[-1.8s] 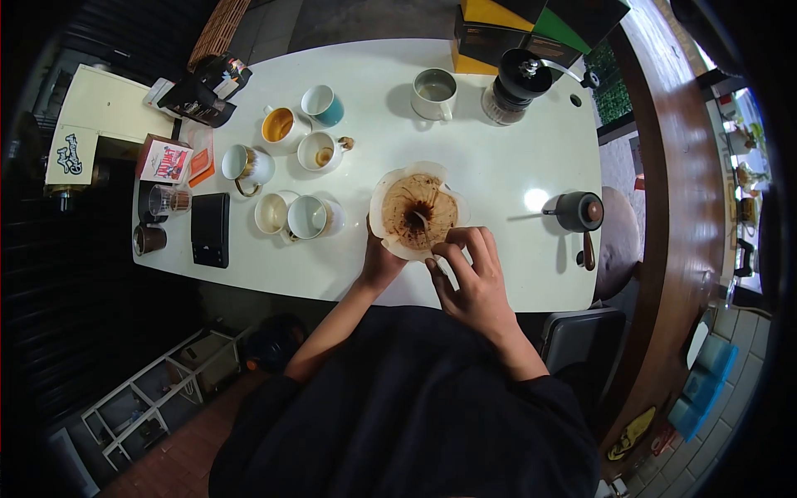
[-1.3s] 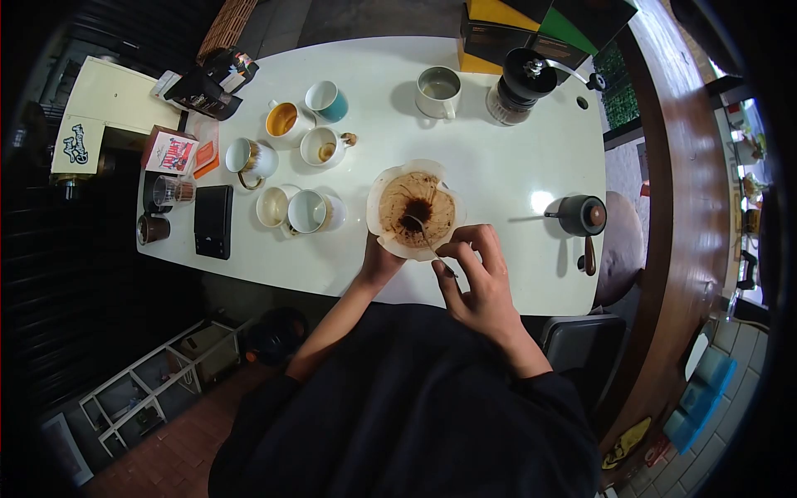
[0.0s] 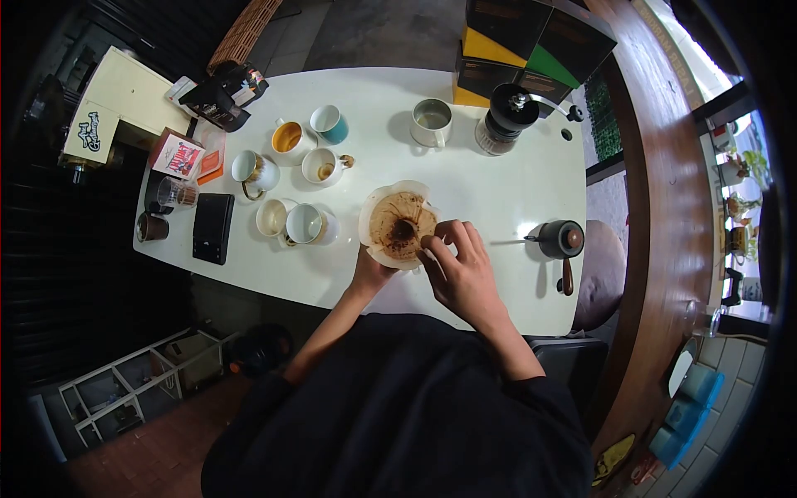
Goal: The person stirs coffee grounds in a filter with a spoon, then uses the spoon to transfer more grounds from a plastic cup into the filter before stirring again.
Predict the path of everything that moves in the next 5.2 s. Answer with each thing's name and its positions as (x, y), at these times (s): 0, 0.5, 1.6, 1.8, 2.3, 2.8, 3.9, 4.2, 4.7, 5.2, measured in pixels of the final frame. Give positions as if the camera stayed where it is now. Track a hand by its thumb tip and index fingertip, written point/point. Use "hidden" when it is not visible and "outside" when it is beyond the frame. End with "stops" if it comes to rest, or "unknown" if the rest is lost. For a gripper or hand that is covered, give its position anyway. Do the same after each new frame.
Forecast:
metal spoon: (415, 248) (409, 249) (409, 247) (411, 248) (417, 255) (432, 248) (441, 234) (421, 239) (430, 241) (452, 243)
left hand: (415, 253)/(401, 217) (413, 250)/(405, 220) (413, 250)/(403, 219) (414, 251)/(404, 220) (413, 259)/(404, 226) (414, 257)/(403, 224) (400, 271)/(386, 227) (403, 270)/(393, 231) (403, 270)/(394, 234) (384, 280)/(367, 255)
right hand: (426, 256)/(427, 244) (421, 269)/(417, 251) (426, 264)/(419, 250) (426, 270)/(421, 252) (421, 273)/(426, 253) (438, 251)/(440, 244) (454, 234)/(448, 231) (433, 240)/(429, 238) (451, 229)/(442, 235) (500, 230)/(479, 235)

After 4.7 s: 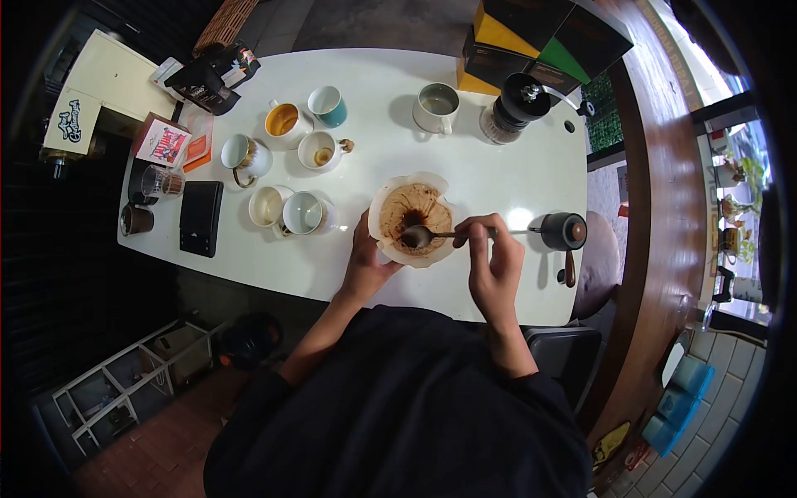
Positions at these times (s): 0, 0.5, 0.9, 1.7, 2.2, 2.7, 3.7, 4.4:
metal spoon: (448, 235) (471, 238) (411, 266) (130, 240) (112, 233) (95, 237) (485, 278) (436, 242)
left hand: (407, 261)/(399, 224) (392, 274)/(375, 248) (366, 281)/(362, 278) (182, 313)/(185, 318) (165, 321)/(167, 326) (164, 312)/(168, 318) (413, 252)/(384, 205) (416, 259)/(404, 205)
right hand: (472, 223)/(461, 229) (521, 226)/(499, 230) (474, 261)/(450, 261) (131, 227)/(135, 230) (117, 237)/(112, 236) (97, 225)/(100, 229) (501, 301)/(496, 289) (438, 250)/(438, 240)

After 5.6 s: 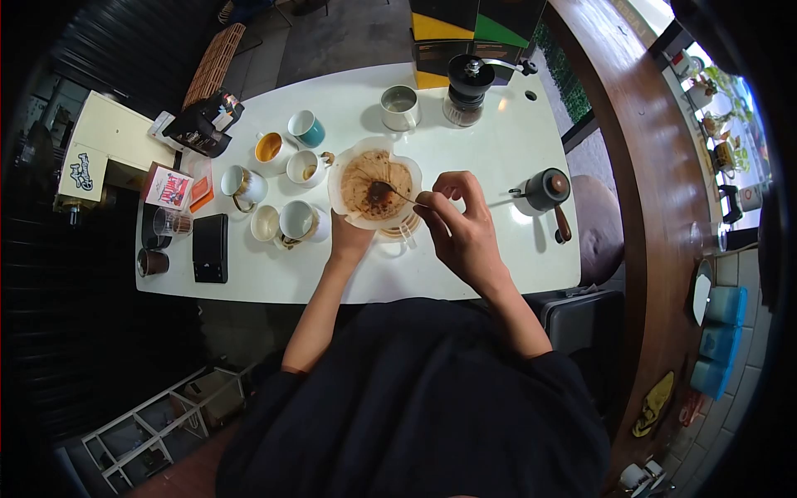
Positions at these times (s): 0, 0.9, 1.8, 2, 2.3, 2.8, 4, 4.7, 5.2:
metal spoon: (408, 200) (406, 195) (404, 203) (399, 192) (391, 203) (396, 211) (426, 192) (448, 184) (447, 185)
coffee dripper with paper filter: (375, 186) (384, 190) (383, 195) (384, 192) (382, 189) (381, 190) (394, 196) (384, 189) (385, 193)
left hand: (389, 206)/(374, 183) (395, 209)/(361, 171) (390, 213)/(350, 169) (392, 209)/(353, 166) (393, 210)/(348, 165) (391, 211)/(345, 168) (402, 221)/(376, 182) (399, 219)/(383, 187) (400, 222)/(381, 188)
right hand: (418, 213)/(422, 201) (423, 213)/(422, 198) (435, 231)/(420, 210) (433, 220)/(415, 199) (423, 237)/(402, 218) (423, 237)/(410, 225) (457, 177)/(449, 196) (490, 175)/(475, 191) (490, 175)/(475, 192)

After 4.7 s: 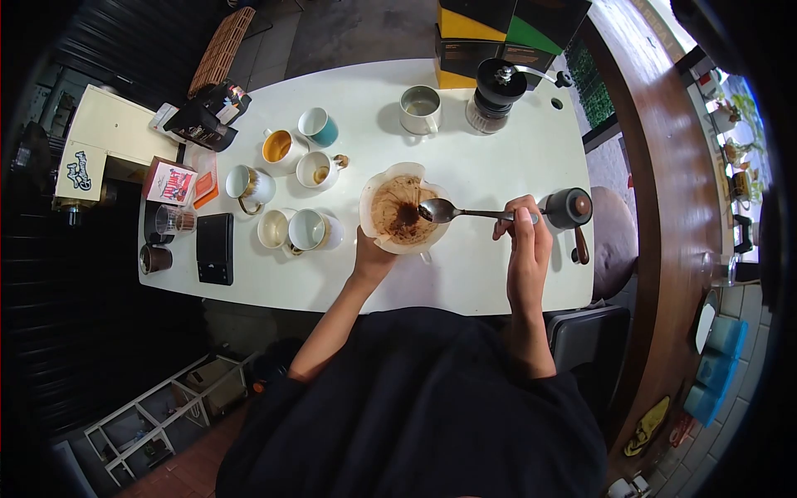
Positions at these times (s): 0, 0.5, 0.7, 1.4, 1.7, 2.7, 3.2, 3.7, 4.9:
metal spoon: (476, 213) (475, 214) (476, 216) (473, 217) (475, 217) (143, 272) (135, 265) (129, 269) (429, 236)
left hand: (418, 237)/(401, 202) (418, 239)/(399, 201) (418, 239)/(400, 203) (412, 242)/(390, 202) (386, 289)/(355, 255) (197, 330)/(192, 334) (186, 343)/(183, 347) (189, 328)/(189, 333) (393, 270)/(359, 222)
right hand: (522, 208)/(504, 222) (523, 209)/(504, 223) (524, 210)/(504, 225) (522, 209)/(503, 225) (524, 213)/(505, 228) (143, 263)/(148, 263) (142, 270)/(139, 267) (133, 261)/(139, 265) (441, 242)/(447, 242)

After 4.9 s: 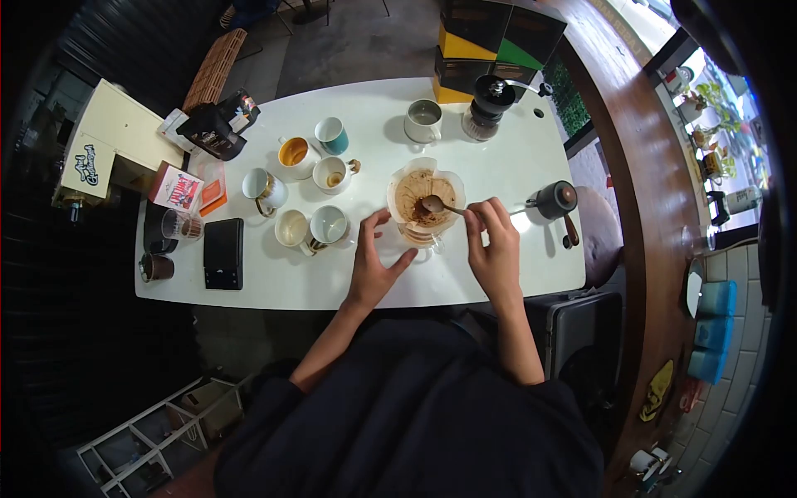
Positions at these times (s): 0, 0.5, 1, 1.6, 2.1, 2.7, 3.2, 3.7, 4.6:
metal spoon: (455, 210) (439, 205) (432, 209) (428, 205) (429, 208) (433, 211) (458, 197) (455, 213) (441, 215)
left hand: (417, 252)/(385, 210) (430, 237)/(405, 190) (432, 239)/(421, 199) (431, 231)/(422, 193) (431, 242)/(422, 206) stops
right hand: (465, 214)/(469, 215) (444, 217)/(450, 212) (438, 222)/(441, 209) (431, 218)/(435, 204) (434, 220)/(437, 208) (439, 219)/(440, 209) (484, 191)/(477, 198) (468, 229)/(467, 215) (450, 227)/(453, 215)

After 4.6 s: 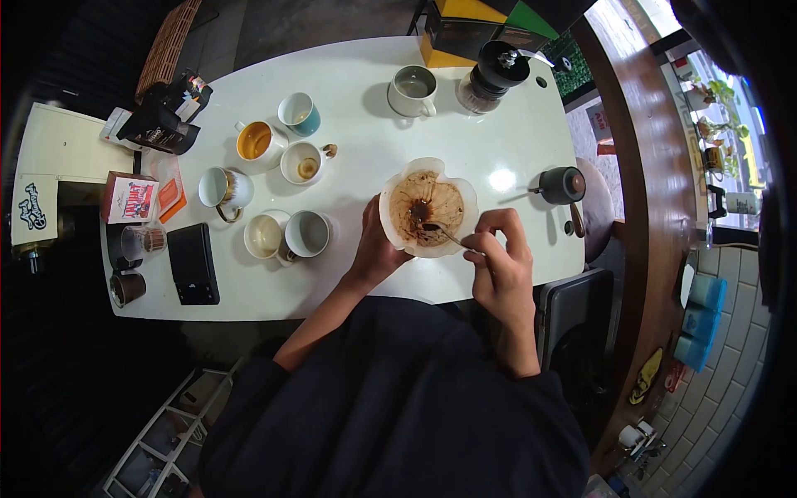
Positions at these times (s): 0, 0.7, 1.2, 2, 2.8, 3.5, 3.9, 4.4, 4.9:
metal spoon: (455, 240) (450, 218) (451, 220) (442, 216) (446, 219) (437, 233) (443, 222) (443, 222) (451, 231)
right hand: (465, 253)/(471, 243) (457, 221)/(464, 218) (460, 225)/(467, 220) (448, 227)/(454, 216) (454, 237)/(457, 224) (444, 254)/(448, 240) (451, 233)/(454, 224) (445, 232)/(454, 222) (451, 241)/(460, 234)

